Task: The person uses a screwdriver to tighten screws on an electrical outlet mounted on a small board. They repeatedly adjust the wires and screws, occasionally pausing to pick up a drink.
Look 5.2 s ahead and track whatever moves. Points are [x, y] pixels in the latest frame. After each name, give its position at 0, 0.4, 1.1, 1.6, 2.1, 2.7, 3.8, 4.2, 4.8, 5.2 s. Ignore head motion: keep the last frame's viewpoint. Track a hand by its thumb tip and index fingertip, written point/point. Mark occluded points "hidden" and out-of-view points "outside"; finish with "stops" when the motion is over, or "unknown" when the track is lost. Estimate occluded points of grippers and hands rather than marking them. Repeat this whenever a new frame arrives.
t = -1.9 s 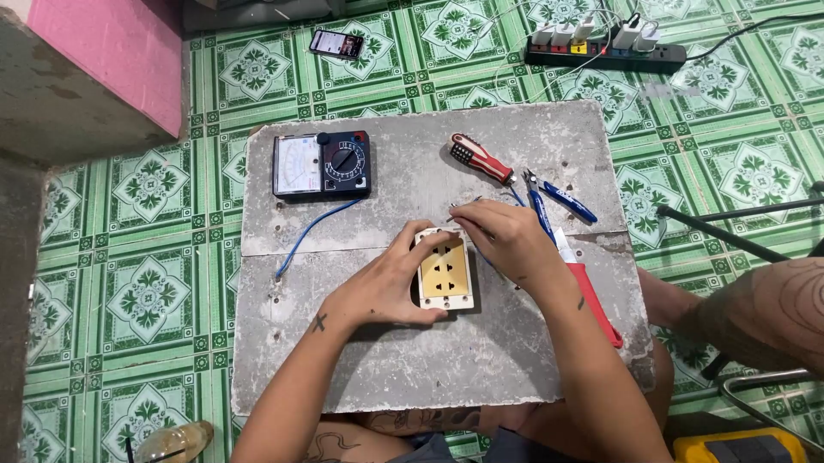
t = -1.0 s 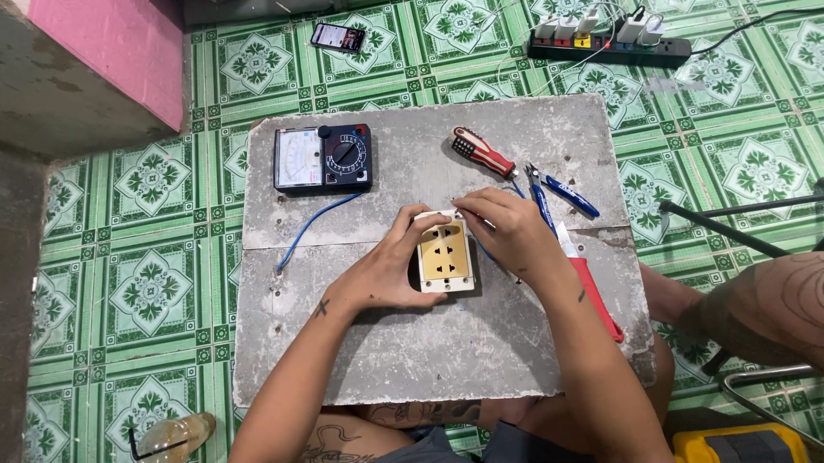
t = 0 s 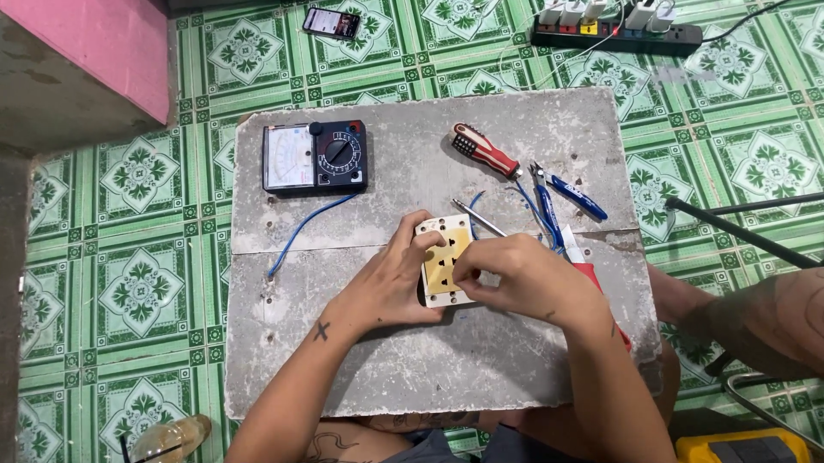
metal screwdriver shaft: [480, 219] [480, 219] [480, 219] [475, 224] [478, 201] [534, 184] [486, 226] [476, 240] [435, 314] [419, 314]
left hand: [438, 309]/[439, 243] [437, 308]/[440, 238] [436, 305]/[441, 233] [453, 312]/[452, 239] [459, 300]/[452, 291] [451, 299]/[451, 293] [450, 303]/[450, 286] [446, 299]/[454, 285] [448, 299]/[440, 292] [445, 297]/[434, 291]
right hand: [466, 283]/[469, 282] [467, 289]/[474, 295] [461, 264]/[459, 259] [496, 237]/[499, 231] [492, 213]/[492, 196] [529, 178]/[511, 177] [480, 206]/[478, 171] [473, 219]/[470, 217] [436, 287]/[440, 296] [428, 285]/[440, 293]

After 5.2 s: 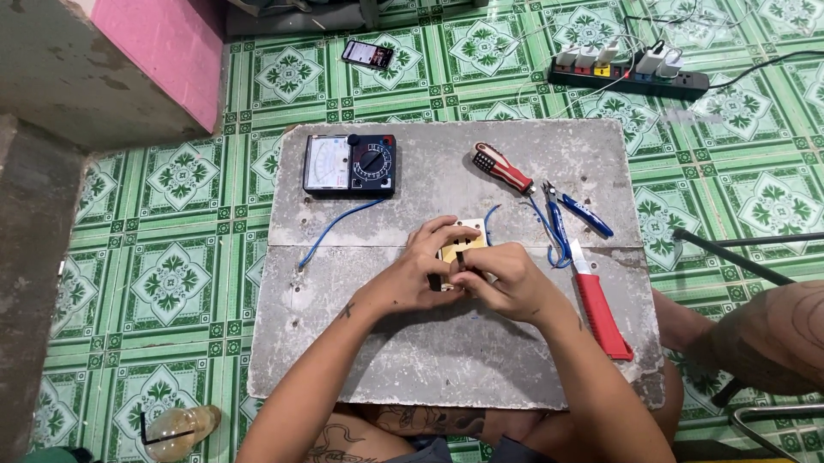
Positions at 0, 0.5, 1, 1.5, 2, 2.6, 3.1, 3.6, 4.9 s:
metal screwdriver shaft: [461, 262] [462, 260] [477, 257] stops
left hand: [464, 293]/[454, 287] [462, 295]/[459, 284] [465, 295]/[458, 285] [465, 296]/[462, 284] [464, 296]/[459, 285] [463, 295]/[453, 284] [464, 295]/[474, 251] [467, 296]/[478, 235] [461, 303]/[463, 266]
right hand: [454, 269]/[464, 280] [465, 271]/[447, 265] [460, 276]/[465, 272] [462, 272]/[472, 264] [465, 276]/[476, 271] [462, 272]/[467, 272] stops

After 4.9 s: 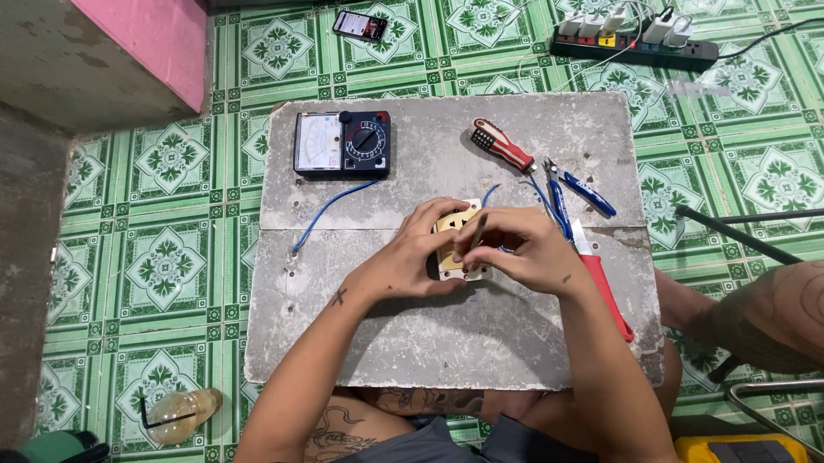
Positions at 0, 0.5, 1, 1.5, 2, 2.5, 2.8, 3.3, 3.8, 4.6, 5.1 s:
metal screwdriver shaft: [476, 234] [477, 237] [484, 245] [480, 238] [473, 247] [476, 245] [479, 245] [471, 247] [484, 237] [535, 265] [541, 253]
left hand: [460, 287]/[462, 249] [462, 285]/[462, 253] [472, 273]/[465, 256] [464, 263]/[456, 266] [471, 267]/[460, 267] [470, 269]/[464, 271] [471, 267]/[464, 271] [467, 266]/[460, 273] [467, 269]/[468, 267] [461, 247]/[456, 191] [460, 252]/[449, 190]
right hand: [461, 257]/[462, 251] [467, 253]/[459, 249] [458, 268]/[477, 252] [471, 252]/[463, 257] [464, 261]/[467, 259] [466, 256]/[465, 250] [460, 259]/[467, 252] [461, 259]/[467, 258] [461, 262]/[474, 251] [535, 283]/[547, 278] [535, 269]/[545, 274]

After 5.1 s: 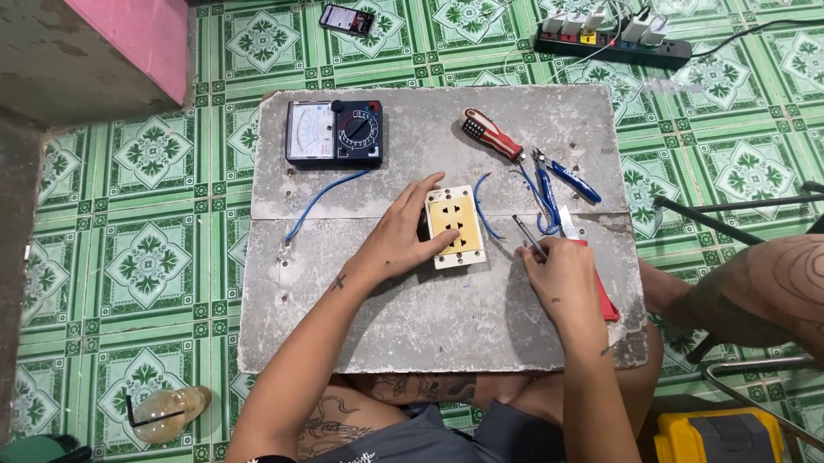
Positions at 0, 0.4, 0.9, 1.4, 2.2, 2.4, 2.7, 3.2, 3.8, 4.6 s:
white and yellow electrical outlet: [455, 228] [455, 229] [464, 250] [463, 246] [465, 245] [465, 245] [463, 244] [464, 245] [461, 236] [458, 234]
metal screwdriver shaft: [530, 238] [537, 234] [521, 224] [495, 231] [483, 230] [479, 231] [480, 231] [479, 230] [494, 213] [500, 169]
left hand: [454, 235]/[442, 176] [460, 246]/[430, 202] [466, 273]/[459, 215] [466, 265]/[460, 209] [466, 267]/[462, 208] [466, 265]/[462, 207] [464, 263]/[461, 205] [463, 262]/[464, 203] [459, 251]/[452, 190] [458, 243]/[454, 189]
right hand: [525, 253]/[534, 259] [538, 247]/[544, 246] [507, 231]/[508, 227] [487, 225]/[483, 228] [481, 220]/[476, 222] [480, 223]/[473, 222] [475, 225]/[473, 224] [477, 222]/[472, 224] [491, 215]/[480, 203] [500, 168]/[495, 153]

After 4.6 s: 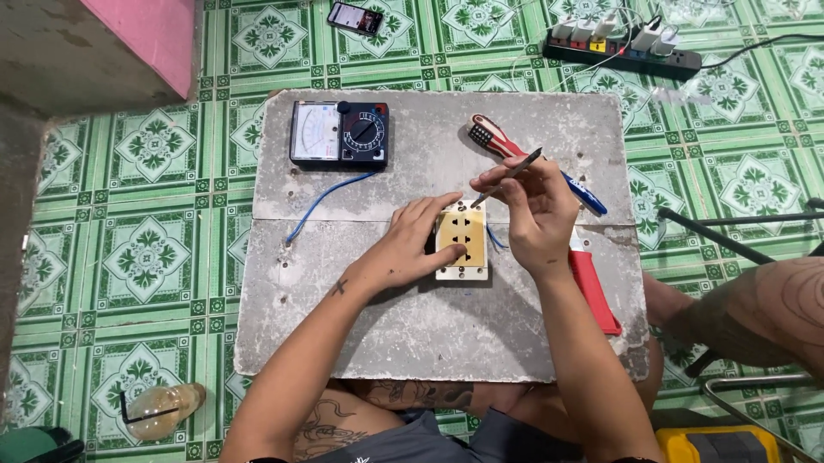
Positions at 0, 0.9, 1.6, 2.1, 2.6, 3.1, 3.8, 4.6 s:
metal screwdriver shaft: [506, 177] [483, 172] [468, 184] [473, 185] [476, 177] [468, 184] [466, 187] [480, 178]
left hand: [461, 250]/[458, 195] [475, 207]/[471, 192] [460, 206]/[464, 212] stops
right hand: [506, 177]/[502, 161] [471, 171]/[490, 162] [460, 191]/[450, 185] [459, 196]/[455, 186] [463, 191]/[459, 180] [457, 197]/[463, 188] [452, 198]/[460, 195] [460, 190]/[452, 180]

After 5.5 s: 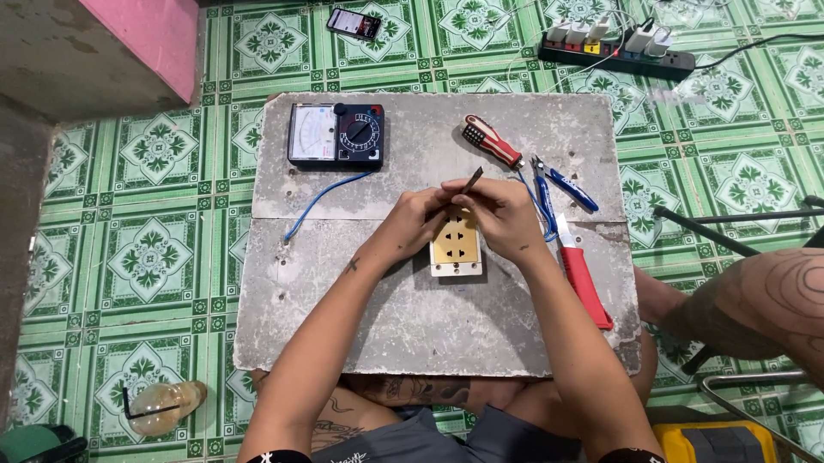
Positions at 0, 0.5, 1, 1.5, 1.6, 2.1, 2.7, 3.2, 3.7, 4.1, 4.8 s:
metal screwdriver shaft: [469, 183] [471, 177] [465, 182] [469, 183] [467, 182] [464, 173] [469, 179] [455, 184] [459, 181] [459, 178] [493, 180]
left hand: [451, 212]/[455, 216] [456, 210]/[459, 216] [456, 207]/[460, 210] [453, 205]/[459, 196] [451, 203]/[461, 199] [453, 203]/[461, 204] [451, 209]/[462, 206] [453, 205]/[458, 215] [450, 206]/[454, 215] [452, 206]/[458, 209] [455, 212]/[467, 193]
right hand: [458, 195]/[451, 190] [462, 190]/[454, 184] [456, 194]/[459, 191] [452, 194]/[463, 194] [449, 193]/[456, 195] [451, 189]/[445, 180] [450, 190]/[461, 189] [447, 194]/[450, 183] [450, 191]/[447, 188] [452, 188]/[448, 186] [468, 189]/[467, 174]

